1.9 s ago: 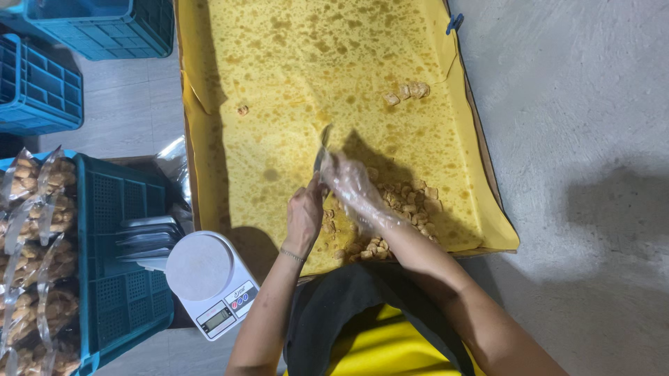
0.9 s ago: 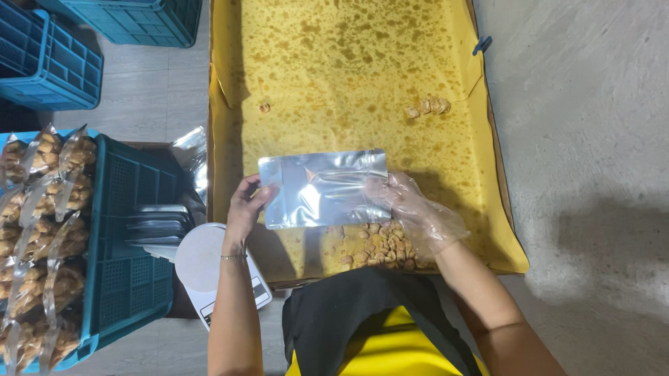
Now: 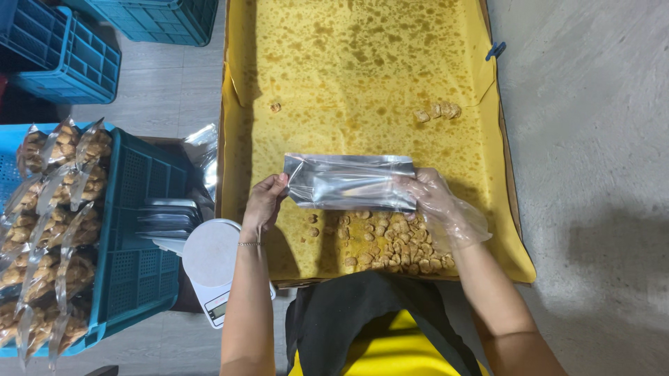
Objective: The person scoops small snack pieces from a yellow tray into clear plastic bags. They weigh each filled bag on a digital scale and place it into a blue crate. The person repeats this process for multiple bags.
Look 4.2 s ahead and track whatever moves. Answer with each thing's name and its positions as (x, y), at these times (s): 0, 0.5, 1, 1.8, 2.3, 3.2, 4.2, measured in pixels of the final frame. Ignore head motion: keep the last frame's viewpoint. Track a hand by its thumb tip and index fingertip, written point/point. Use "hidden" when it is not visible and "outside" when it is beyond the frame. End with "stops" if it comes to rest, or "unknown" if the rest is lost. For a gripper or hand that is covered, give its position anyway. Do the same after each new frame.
clear and silver zip pouch: (348, 182) (323, 151) (261, 133) (307, 146) (306, 160) (308, 170) (393, 171)
bunch of golden snack pieces: (392, 242) (392, 242) (392, 242) (392, 207) (374, 200) (349, 208) (423, 148)
left hand: (283, 175)/(291, 179) (307, 169)/(322, 150) (248, 164)/(249, 129) (289, 160)/(302, 129) (288, 171)/(302, 143) (292, 180)/(306, 148) (398, 185)/(385, 149)
right hand: (390, 176)/(386, 176) (331, 165)/(319, 144) (295, 111)/(295, 95) (381, 204)/(388, 191) (360, 210)/(380, 191) (351, 236)/(346, 216) (438, 141)/(442, 128)

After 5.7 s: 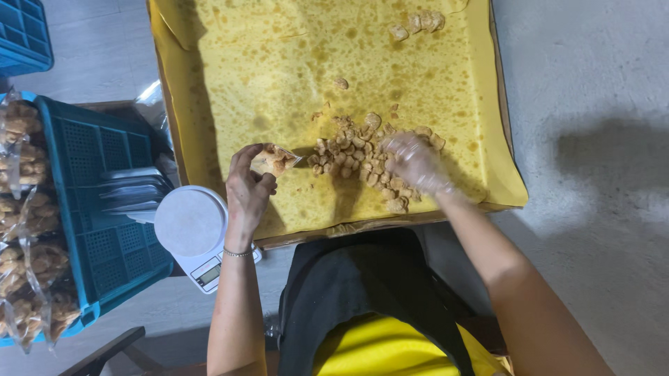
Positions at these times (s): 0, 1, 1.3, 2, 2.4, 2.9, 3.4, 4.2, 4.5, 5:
clear and silver zip pouch: (274, 161) (298, 162) (331, 155) (369, 151) (358, 164) (313, 156) (320, 157) (343, 157) (330, 168) (326, 157)
bunch of golden snack pieces: (361, 157) (357, 172) (397, 149) (398, 132) (387, 194) (366, 179) (390, 189) (370, 179) stops
left hand: (268, 180)/(260, 147) (294, 181)/(289, 143) (325, 175)/(322, 133) (377, 161)/(363, 127) (355, 168)/(359, 149) (303, 171)/(300, 136) (313, 176)/(314, 134) (331, 170)/(338, 144) (325, 177)/(320, 145) (318, 179)/(318, 144)
right hand: (386, 159)/(389, 141) (371, 194)/(361, 175) (401, 147)/(397, 125) (400, 131)/(399, 109) (451, 139)/(422, 122) (377, 220)/(383, 198) (379, 185)/(367, 173) (392, 109)/(397, 93) (406, 102)/(409, 94) (369, 117)/(372, 101)

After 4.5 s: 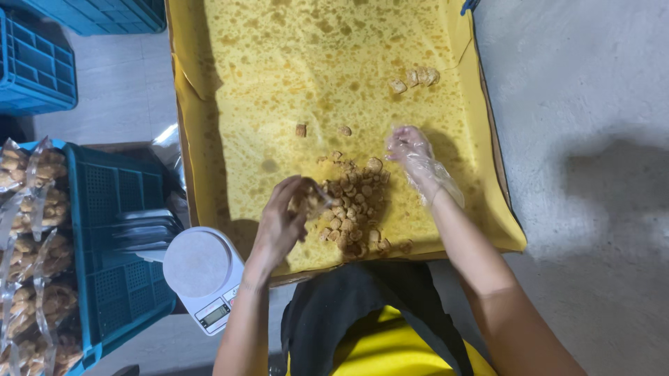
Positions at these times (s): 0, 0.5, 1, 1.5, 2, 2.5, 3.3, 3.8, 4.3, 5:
clear and silver zip pouch: (310, 200) (307, 190) (310, 189) (305, 199) (298, 207) (291, 206) (170, 271) (168, 265) (173, 258) (270, 129)
bunch of golden snack pieces: (355, 207) (355, 207) (368, 199) (312, 195) (340, 242) stops
left hand: (306, 209)/(302, 177) (299, 210)/(301, 176) (301, 207)/(302, 171) (297, 213)/(303, 178) (289, 216)/(300, 184) (279, 214)/(283, 183) (150, 294)/(129, 265) (94, 298)/(82, 300) (188, 287)/(136, 258) (218, 119)/(214, 128)
right hand: (387, 138)/(390, 131) (354, 150)/(357, 134) (391, 198)/(354, 192) (313, 214)/(300, 179) (340, 176)/(338, 168) (359, 170)/(357, 161) (339, 167)/(336, 159) (340, 166)/(336, 156) (336, 170)/(333, 162) (352, 145)/(329, 140)

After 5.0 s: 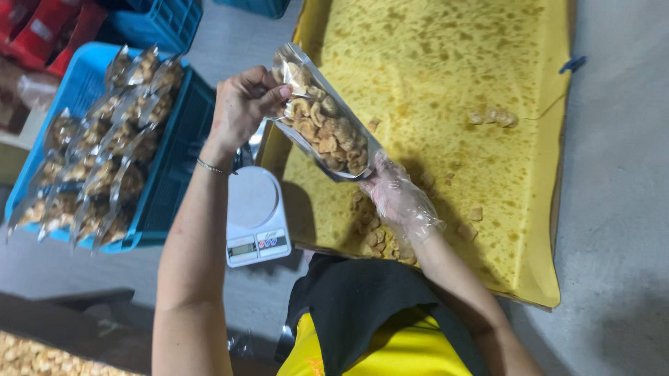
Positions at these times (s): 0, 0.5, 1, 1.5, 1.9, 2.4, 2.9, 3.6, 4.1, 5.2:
clear and silver zip pouch: (322, 117) (353, 127) (355, 133) (349, 135) (349, 135) (374, 227) (372, 233) (365, 231) (356, 227) (101, 90)
left hand: (288, 90)/(282, 96) (336, 95)/(333, 86) (328, 114)/(337, 99) (350, 102)/(324, 101) (337, 119)/(334, 115) (364, 192)/(376, 179) (366, 178)/(367, 176) (380, 177)/(368, 176) (321, 180)/(315, 179) (107, 101)/(102, 74)
right hand: (381, 160)/(362, 150) (401, 159)/(377, 150) (399, 161)/(379, 153) (393, 163)/(378, 154) (383, 176)/(358, 173) (416, 195)/(395, 161) (373, 186)/(367, 180) (385, 176)/(380, 178) (377, 170)/(373, 183) (129, 70)/(106, 68)

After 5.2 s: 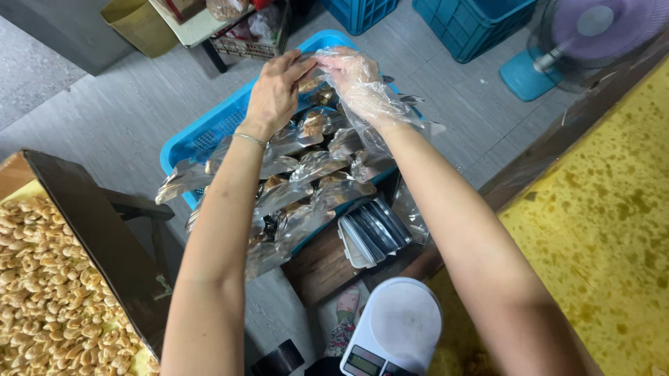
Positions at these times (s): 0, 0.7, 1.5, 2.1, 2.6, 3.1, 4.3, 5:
clear and silver zip pouch: (317, 89) (327, 82) (313, 86) (301, 89) (301, 89) hidden hidden hidden
clear and silver zip pouch: hidden hidden hidden (305, 192) (346, 174) (488, 274) (480, 275) (471, 299)
left hand: (297, 80)/(311, 59) (319, 102)/(315, 79) (314, 183)/(312, 183) (303, 186)/(299, 191) (352, 195)/(351, 192) (464, 280)/(461, 279) (444, 288)/(460, 254) (424, 244)/(424, 238)
right hand: (333, 68)/(318, 57) (342, 91)/(337, 78) (424, 118)/(427, 101) (402, 143)/(403, 122) (502, 276)/(496, 258) (493, 294)/(479, 292) (481, 286)/(474, 285) (516, 350)/(527, 340)

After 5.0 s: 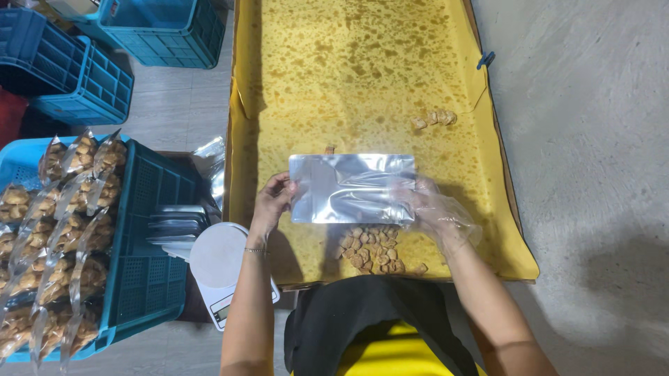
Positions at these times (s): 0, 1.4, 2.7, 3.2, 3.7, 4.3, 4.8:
clear and silver zip pouch: (352, 189) (328, 183) (269, 178) (336, 194) (315, 195) (328, 188) (328, 184)
bunch of golden snack pieces: (370, 251) (370, 251) (329, 213) (350, 187) (331, 227) (358, 181) (340, 225)
left hand: (296, 187)/(294, 183) (323, 197)/(327, 186) (256, 192)/(265, 161) (338, 205)/(331, 174) (308, 199)/(311, 180) (324, 202)/(326, 169) (317, 195)/(322, 166)
right hand: (391, 192)/(402, 176) (344, 190)/(336, 179) (311, 221)/(313, 216) (363, 181)/(368, 166) (384, 184)/(399, 172) (348, 197)/(352, 171) (345, 177)/(342, 158)

